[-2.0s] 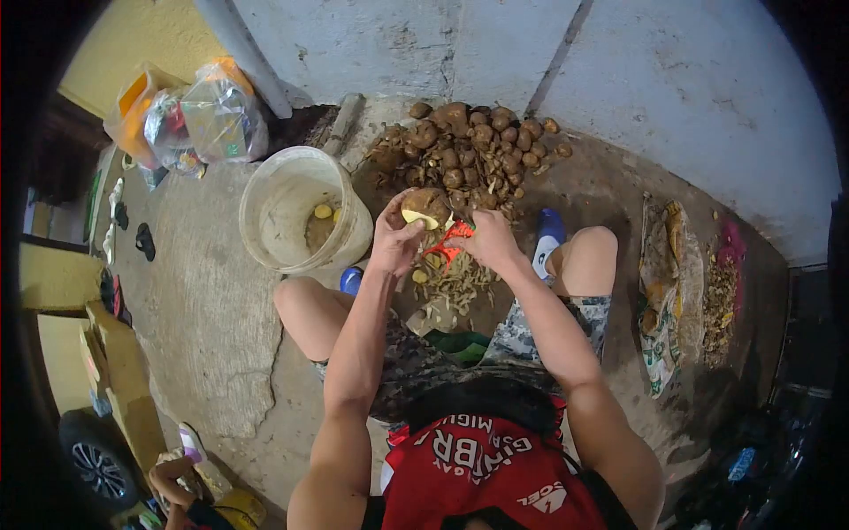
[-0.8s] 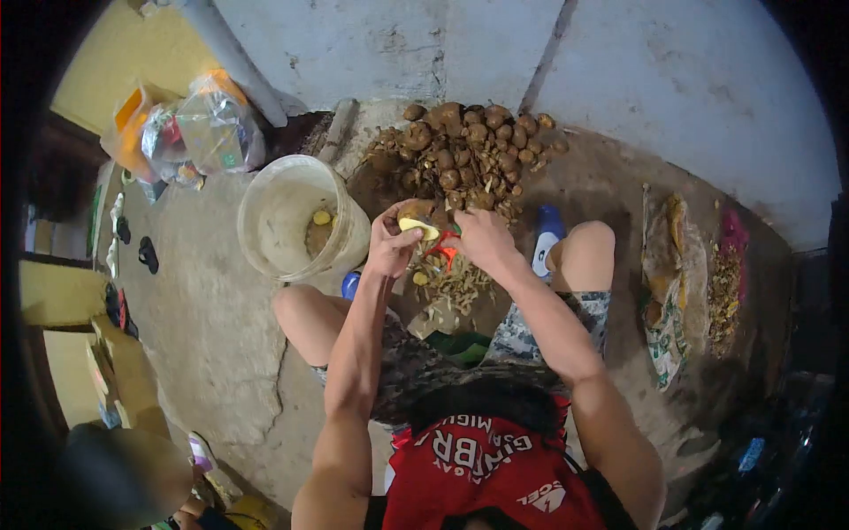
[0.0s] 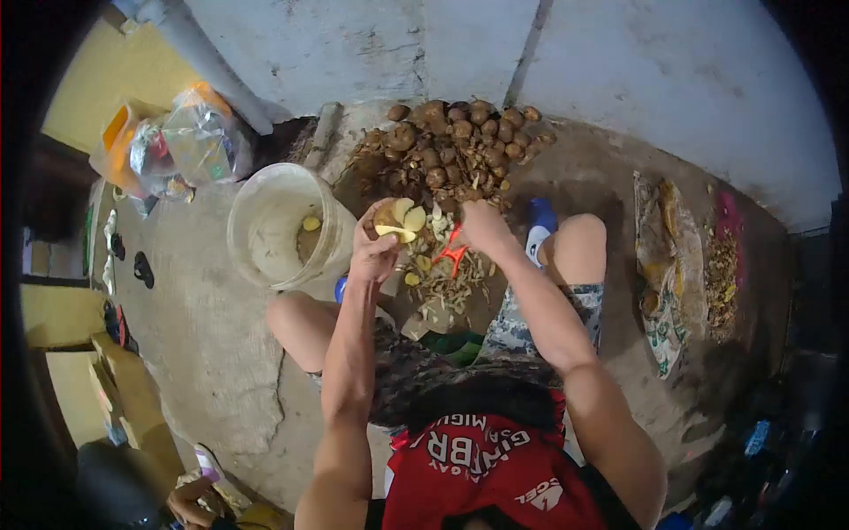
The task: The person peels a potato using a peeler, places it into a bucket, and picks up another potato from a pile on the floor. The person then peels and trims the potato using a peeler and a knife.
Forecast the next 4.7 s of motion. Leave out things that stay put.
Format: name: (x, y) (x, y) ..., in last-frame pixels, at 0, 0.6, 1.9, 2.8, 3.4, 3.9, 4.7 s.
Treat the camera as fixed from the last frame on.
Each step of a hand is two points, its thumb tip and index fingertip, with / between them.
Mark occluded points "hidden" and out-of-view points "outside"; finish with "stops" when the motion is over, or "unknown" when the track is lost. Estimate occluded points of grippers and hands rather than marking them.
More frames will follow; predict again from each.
orange peeler: (454, 248) (429, 250) (437, 244) (432, 249) (453, 239) (432, 250) (434, 251)
green-handled knife: (433, 226) (428, 229) (438, 216) (431, 228) (453, 209) (430, 229) (432, 224)
right hand: (453, 241)/(467, 217) (431, 250)/(442, 228) (449, 230)/(447, 211) (438, 245)/(437, 219) (450, 240)/(456, 213) (438, 245)/(434, 219) (434, 248)/(441, 219)

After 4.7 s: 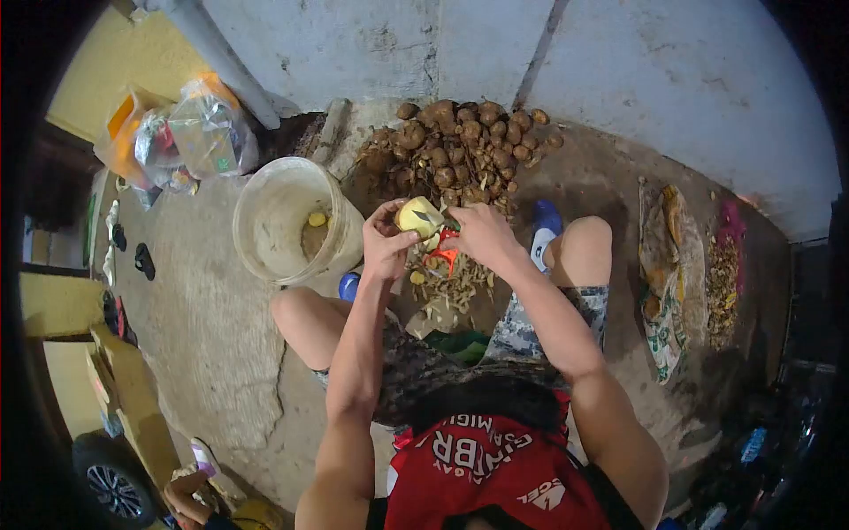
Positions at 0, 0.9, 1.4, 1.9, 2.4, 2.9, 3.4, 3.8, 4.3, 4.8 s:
partly peeled potato: (418, 217) (406, 217) (420, 222) (418, 221) (416, 219) (436, 239) (430, 235) (432, 230) stops
orange peeler: (446, 249) (471, 217) (470, 203) (482, 205) (479, 206) (479, 194) (480, 190) (475, 188) (467, 192) (467, 193)
green-handled knife: (444, 223) (493, 193) (505, 186) (513, 185) (508, 187) (512, 175) (515, 171) (513, 167) (506, 166) (506, 167)
left hand: (419, 232)/(408, 201) (410, 241)/(406, 193) (432, 241)/(414, 201) (425, 233)/(402, 197) (417, 234)/(403, 200) (442, 256)/(428, 221) (422, 254)/(419, 218) (425, 247)/(425, 213) (435, 239)/(424, 207) (441, 239)/(424, 210)
right hand: (445, 246)/(453, 218) (461, 229)/(477, 204) (463, 208)/(475, 182) (476, 210)/(488, 185) (467, 213)/(481, 188) (474, 199)/(484, 181) (472, 190)/(480, 177) (470, 187)/(480, 172) (463, 190)/(476, 169) (461, 193)/(474, 171)

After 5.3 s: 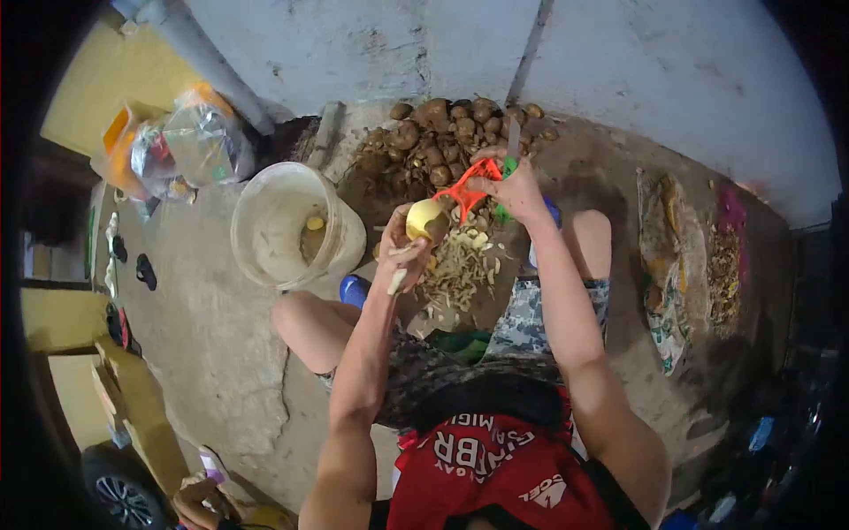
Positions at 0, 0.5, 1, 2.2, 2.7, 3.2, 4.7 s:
partly peeled potato: (426, 221) (438, 229) (430, 224) (425, 223) (421, 226) (431, 239) (428, 231)
left hand: (428, 239)/(419, 206) (436, 248)/(430, 216) (438, 243)/(427, 205) (434, 241)/(426, 208) (432, 239)/(423, 200) (435, 256)/(433, 214) (437, 249)/(428, 216)
right hand: (465, 183)/(479, 165) (460, 188)/(469, 167) (454, 195)/(465, 174) (454, 200)/(464, 174) (455, 198)/(465, 176) (474, 186)/(487, 165) (461, 200)/(468, 176)

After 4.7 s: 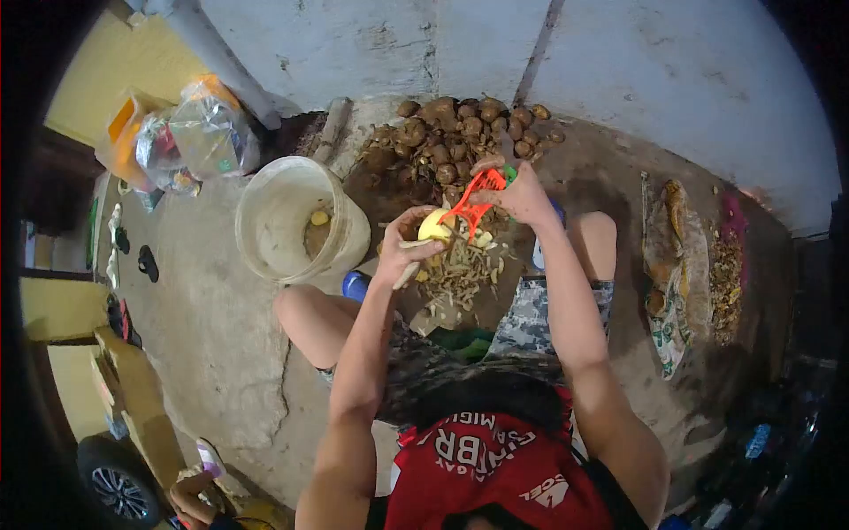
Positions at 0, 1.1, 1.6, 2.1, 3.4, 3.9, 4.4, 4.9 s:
partly peeled potato: (435, 228) (428, 216) (432, 217) (427, 214) (425, 218) (403, 213) (414, 219) (421, 221)
orange peeler: (476, 196) (469, 190) (469, 192) (466, 192) (483, 174) (480, 181) (443, 207) (462, 196)
green-handled knife: (509, 168) (509, 165) (508, 167) (504, 168) (525, 157) (522, 161) (481, 194) (495, 177)
left hand: (443, 246)/(435, 213) (423, 230)/(431, 199) (431, 231)/(431, 198) (420, 232)/(428, 198) (406, 227)/(417, 203) (376, 206)/(405, 198) (391, 203)/(419, 207) (410, 204)/(432, 211)
right hand: (469, 198)/(477, 174) (462, 192)/(471, 169) (462, 193)/(472, 170) (457, 193)/(467, 172) (479, 172)/(494, 152) (478, 179)/(495, 157) (447, 202)/(458, 178) (457, 199)/(467, 177)

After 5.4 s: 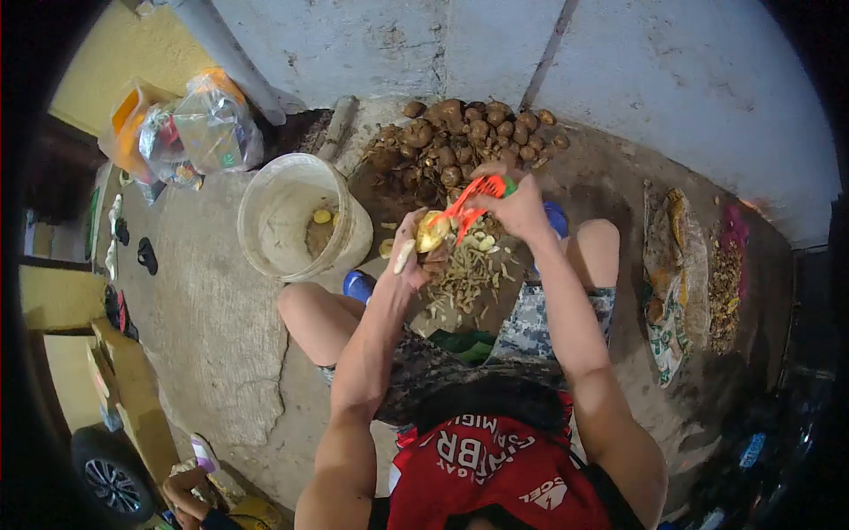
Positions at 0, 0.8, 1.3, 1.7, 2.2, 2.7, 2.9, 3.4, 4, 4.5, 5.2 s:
partly peeled potato: (432, 231) (437, 236) (432, 232) (430, 242) (431, 245) (407, 220) (421, 223) (435, 229) (438, 227) (438, 233) (442, 244)
orange peeler: (474, 200) (485, 192) (473, 204) (489, 187) (496, 188) (488, 192) (476, 200) (475, 204) (465, 212) (464, 212) (491, 188)
green-handled knife: (509, 182) (523, 173) (509, 183) (529, 172) (536, 176) (526, 178) (513, 185) (511, 185) (502, 193) (500, 194) (529, 169)
left hand: (423, 210)/(439, 227) (428, 217)/(443, 229) (427, 211)/(441, 232) (424, 217)/(439, 239) (415, 224)/(442, 228) (393, 207)/(408, 211) (406, 210)/(418, 214) (421, 215)/(429, 223) (420, 215)/(431, 214) (421, 217)/(438, 216) (427, 222)/(449, 225)
right hand: (470, 201)/(479, 176) (483, 195)/(492, 170) (470, 205)/(478, 181) (486, 189)/(499, 168) (497, 184)/(506, 162) (488, 187)/(503, 166) (476, 196)/(484, 178) (472, 200)/(479, 181) (467, 203)/(474, 181) (466, 203)/(471, 183) (487, 180)/(498, 165)

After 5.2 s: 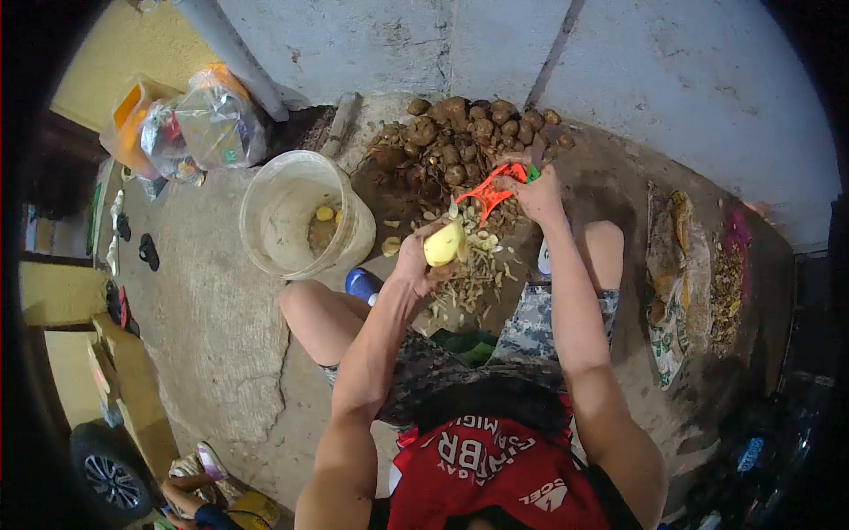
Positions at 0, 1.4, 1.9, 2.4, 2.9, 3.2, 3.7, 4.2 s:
partly peeled potato: (444, 244) (306, 200) hidden hidden hidden hidden hidden hidden
orange peeler: (495, 188) (536, 168) (538, 175) (544, 161) (537, 160) (529, 157) (502, 171) (483, 176)
green-handled knife: (533, 170) (561, 150) (556, 159) (561, 152) (553, 152) (544, 145) (532, 159) (512, 158)
large oblong brown potato: hidden hidden hidden hidden hidden (465, 130) (448, 183) (435, 231)
left hand: (430, 222)/(452, 225) (349, 196)/(347, 195) (452, 173)/(446, 168) (468, 114)/(447, 110) (456, 110)/(449, 111) (445, 117)/(460, 119) (437, 162)/(453, 160) (428, 206)/(443, 201)
right hand: (490, 180)/(502, 165) (537, 160)/(547, 143) (540, 167)/(552, 157) (549, 158)/(549, 147) (544, 161)/(543, 146) (533, 157)/(537, 138) (504, 169)/(512, 152) (480, 174)/(485, 152)

